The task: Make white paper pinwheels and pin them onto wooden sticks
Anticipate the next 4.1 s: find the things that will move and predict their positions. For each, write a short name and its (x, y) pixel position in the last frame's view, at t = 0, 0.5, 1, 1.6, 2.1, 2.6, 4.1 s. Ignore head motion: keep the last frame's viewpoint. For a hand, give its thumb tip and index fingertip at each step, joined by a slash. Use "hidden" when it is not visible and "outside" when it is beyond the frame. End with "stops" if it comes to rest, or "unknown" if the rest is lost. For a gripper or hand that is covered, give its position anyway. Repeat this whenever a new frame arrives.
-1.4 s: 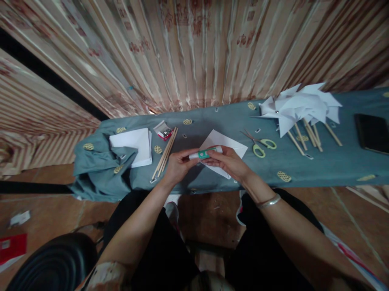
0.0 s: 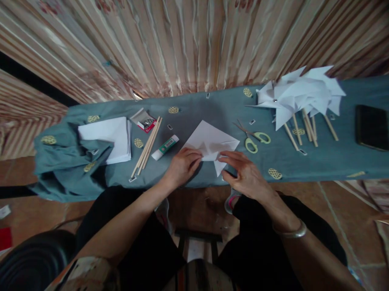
white paper square for a pinwheel: (210, 146) (205, 141) (205, 141) (204, 141) (204, 141) (204, 141) (203, 137)
right hand: (223, 169)/(215, 161) (212, 155)/(211, 158) (212, 155)/(212, 155) (212, 158)/(205, 155) (212, 158)/(205, 155) (211, 158)/(204, 155) (213, 159)/(203, 148)

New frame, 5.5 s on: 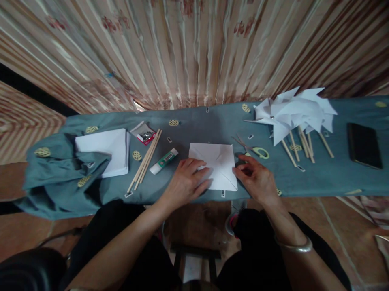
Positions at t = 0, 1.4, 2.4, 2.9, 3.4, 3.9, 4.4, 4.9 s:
left hand: (208, 182)/(210, 172) (213, 189)/(220, 180) (215, 190)/(219, 186) (214, 190)/(219, 186) (214, 190)/(219, 186) (215, 189)/(218, 187) (214, 191)/(217, 186) (213, 190)/(217, 184)
right hand: (234, 167)/(237, 158) (222, 176)/(220, 177) (221, 177)/(218, 174) (221, 178)/(217, 175) (221, 178)/(211, 170) (221, 179)/(208, 170) (218, 177)/(208, 171) (228, 156)/(225, 144)

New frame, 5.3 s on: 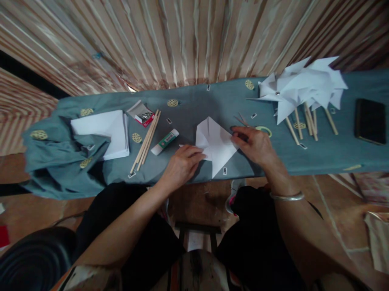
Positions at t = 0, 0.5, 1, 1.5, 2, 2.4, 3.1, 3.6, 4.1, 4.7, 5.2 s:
left hand: (199, 160)/(206, 157) (216, 176)/(215, 166) (214, 171)/(214, 170) (209, 173)/(212, 169) stops
right hand: (232, 137)/(229, 131) (236, 156)/(235, 147) (241, 166)/(227, 157) (223, 165)/(221, 165) (219, 160)/(216, 159) (218, 161)/(214, 160) (217, 161)/(212, 160) (218, 161)/(210, 158) (217, 163)/(210, 158) (216, 161)/(209, 158) (214, 161)/(207, 156)

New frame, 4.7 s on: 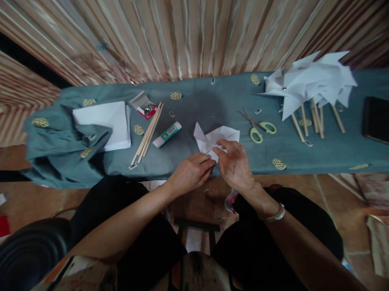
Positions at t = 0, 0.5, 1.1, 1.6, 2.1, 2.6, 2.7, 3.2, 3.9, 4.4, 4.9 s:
left hand: (211, 168)/(216, 165) (211, 169)/(215, 166) (210, 169)/(216, 165) (208, 168)/(215, 163) (196, 150)/(202, 147) (216, 170)/(217, 159) (216, 171)/(217, 161) (214, 165)/(214, 162) (214, 166)/(222, 158) (214, 166)/(220, 162) (215, 165)/(221, 163)
right hand: (218, 155)/(211, 153) (217, 156)/(209, 151) (224, 151)/(211, 147) (229, 133)/(227, 120) (238, 145)/(239, 131) (238, 154)/(239, 143) (238, 154)/(239, 145) (243, 154)/(237, 149) (220, 149)/(220, 151) (220, 149)/(219, 149) (221, 149)/(219, 152)

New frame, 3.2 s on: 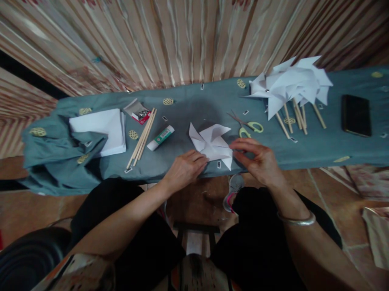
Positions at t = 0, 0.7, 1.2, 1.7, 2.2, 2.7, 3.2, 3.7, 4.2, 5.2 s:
white paper square for a pinwheel: (211, 146) (207, 145) (207, 145) (207, 144) (207, 144) (207, 143) (206, 142) (203, 145) (203, 145) (204, 138)
left hand: (207, 164)/(207, 162) (207, 165)/(214, 158) (206, 165)/(212, 161) (207, 165)/(213, 162) (206, 165)/(213, 162) (206, 164)/(213, 162) (206, 166)/(213, 161) (191, 170)/(198, 162) (200, 195)/(200, 185) (187, 130)/(202, 138)
right hand: (233, 153)/(227, 148) (212, 149)/(212, 151) (212, 149)/(211, 149) (213, 150)/(211, 152) (213, 150)/(209, 150) (213, 150)/(206, 147) (214, 153)/(205, 149) (213, 151)/(206, 147) (199, 160)/(205, 148) (215, 146)/(204, 144)

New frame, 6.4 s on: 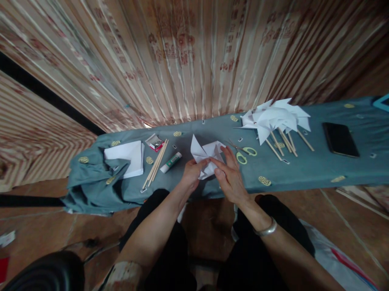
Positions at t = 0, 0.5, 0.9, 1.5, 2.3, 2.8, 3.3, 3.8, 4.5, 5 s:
white paper square for a pinwheel: (207, 157) (209, 156) (213, 161) (214, 161) (212, 162) (214, 163) (213, 163) (212, 162) (202, 158) (177, 157)
left hand: (212, 159)/(209, 158) (209, 160)/(206, 157) (214, 165)/(210, 164) (214, 165)/(211, 164) (212, 165)/(210, 164) (217, 168)/(212, 165) (217, 168)/(212, 165) (215, 168)/(211, 165) (204, 161)/(200, 161) (177, 160)/(175, 158)
right hand: (214, 169)/(208, 159) (224, 156)/(223, 153) (210, 165)/(213, 163) (210, 164)/(213, 161) (209, 164)/(212, 163) (210, 164)/(214, 165) (210, 165)/(214, 165) (211, 164)/(212, 164) (200, 161)/(203, 160) (203, 149)/(198, 154)

